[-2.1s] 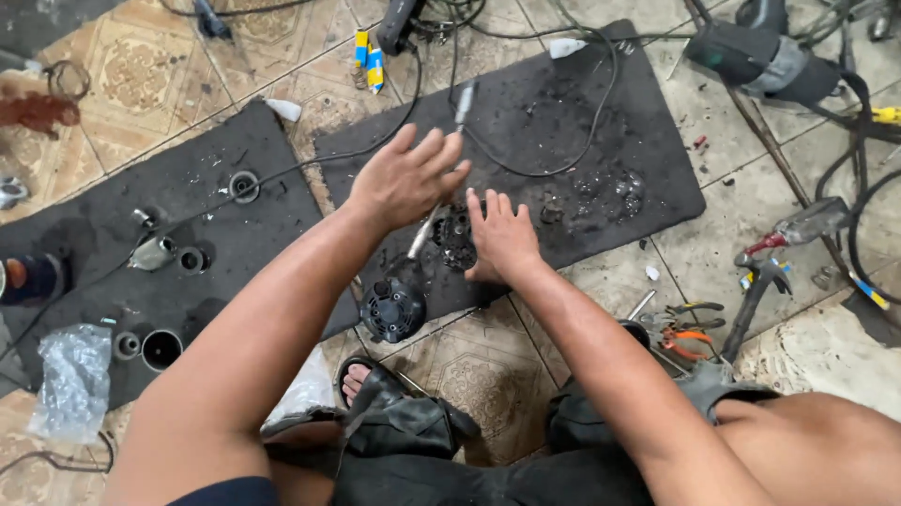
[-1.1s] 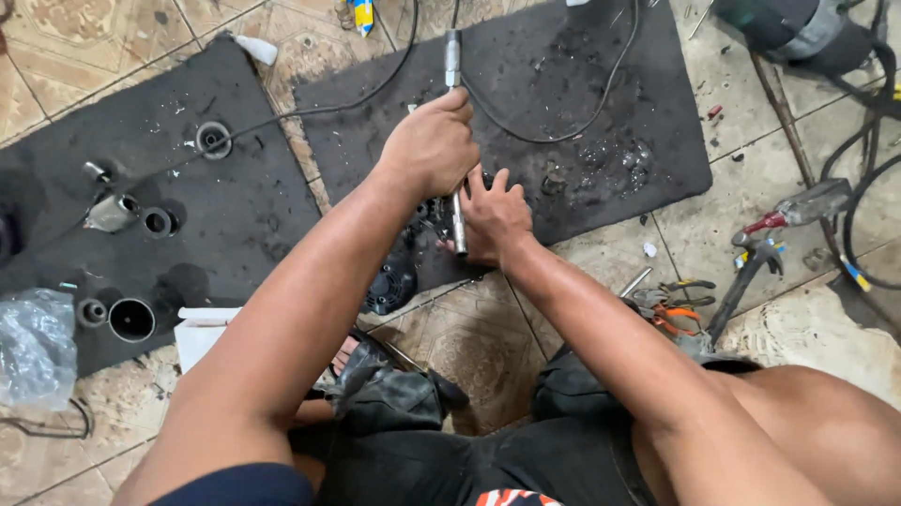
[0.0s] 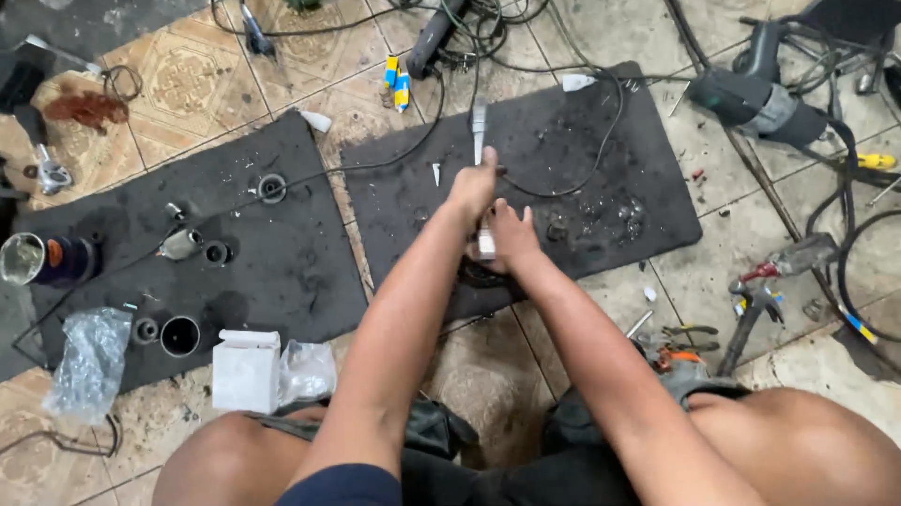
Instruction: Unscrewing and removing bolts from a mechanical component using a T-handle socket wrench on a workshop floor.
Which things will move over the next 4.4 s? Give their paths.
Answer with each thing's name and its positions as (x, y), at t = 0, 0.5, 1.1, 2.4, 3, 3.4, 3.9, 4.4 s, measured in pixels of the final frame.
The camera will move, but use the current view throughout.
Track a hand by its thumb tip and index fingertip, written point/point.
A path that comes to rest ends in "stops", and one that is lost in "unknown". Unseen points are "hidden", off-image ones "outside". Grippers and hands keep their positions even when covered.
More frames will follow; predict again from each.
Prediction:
Y-shaped steel socket wrench: (481, 180) (466, 177) (455, 188) (463, 185) (454, 183) (470, 182) stops
left hand: (491, 151)/(493, 184) (477, 188)/(484, 188) (474, 190)/(471, 201) (465, 198)/(472, 187) (464, 195)/(470, 181) (471, 199)/(470, 191) (466, 196)/(469, 181) (474, 193)/(463, 195)
right hand: (475, 251)/(484, 215) (473, 230)/(476, 220) (466, 226)/(479, 225) (483, 231)/(478, 217) (476, 224)/(478, 214) (467, 223)/(472, 210) (471, 215)/(470, 209) (470, 225)/(477, 212)

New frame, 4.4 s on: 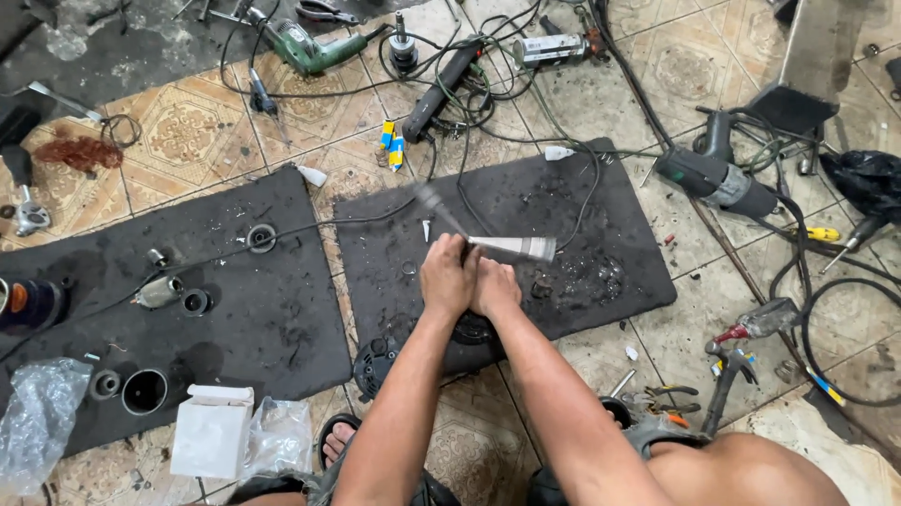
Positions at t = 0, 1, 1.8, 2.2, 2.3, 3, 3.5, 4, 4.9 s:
Y-shaped steel socket wrench: (469, 239) (464, 238) (465, 235) (466, 225) (458, 227) (468, 234) (449, 235) (462, 236) (461, 235)
left hand: (476, 253)/(466, 254) (473, 247)/(468, 247) (474, 249)/(465, 245) (464, 248)/(469, 240) (458, 249)/(460, 239) (470, 250)/(469, 247) (463, 241)/(460, 237) (473, 251)/(465, 246) (471, 245)/(456, 245)

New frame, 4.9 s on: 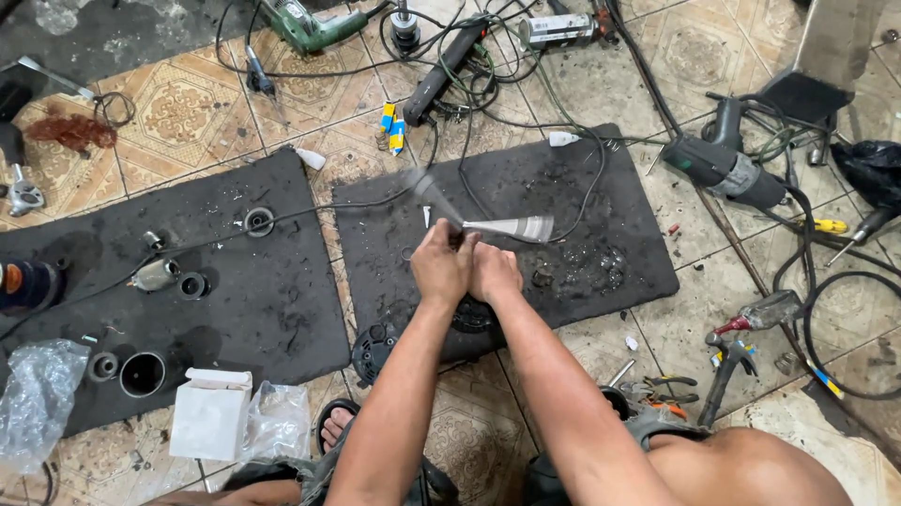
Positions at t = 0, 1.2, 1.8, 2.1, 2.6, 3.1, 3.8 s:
Y-shaped steel socket wrench: (463, 226) (462, 218) (463, 207) (462, 216) (447, 230) (443, 238) (448, 251)
left hand: (473, 237)/(457, 236) (478, 216)/(471, 225) (475, 199)/(479, 192) (470, 200)/(472, 195) (461, 222)/(455, 207) (453, 235)/(453, 221) (453, 269)/(474, 239)
right hand: (468, 265)/(470, 260) (466, 259)/(462, 238) (472, 262)/(477, 263) (479, 259)/(480, 256) (477, 293)/(465, 255) (469, 329)/(463, 252) (457, 334)/(451, 269)

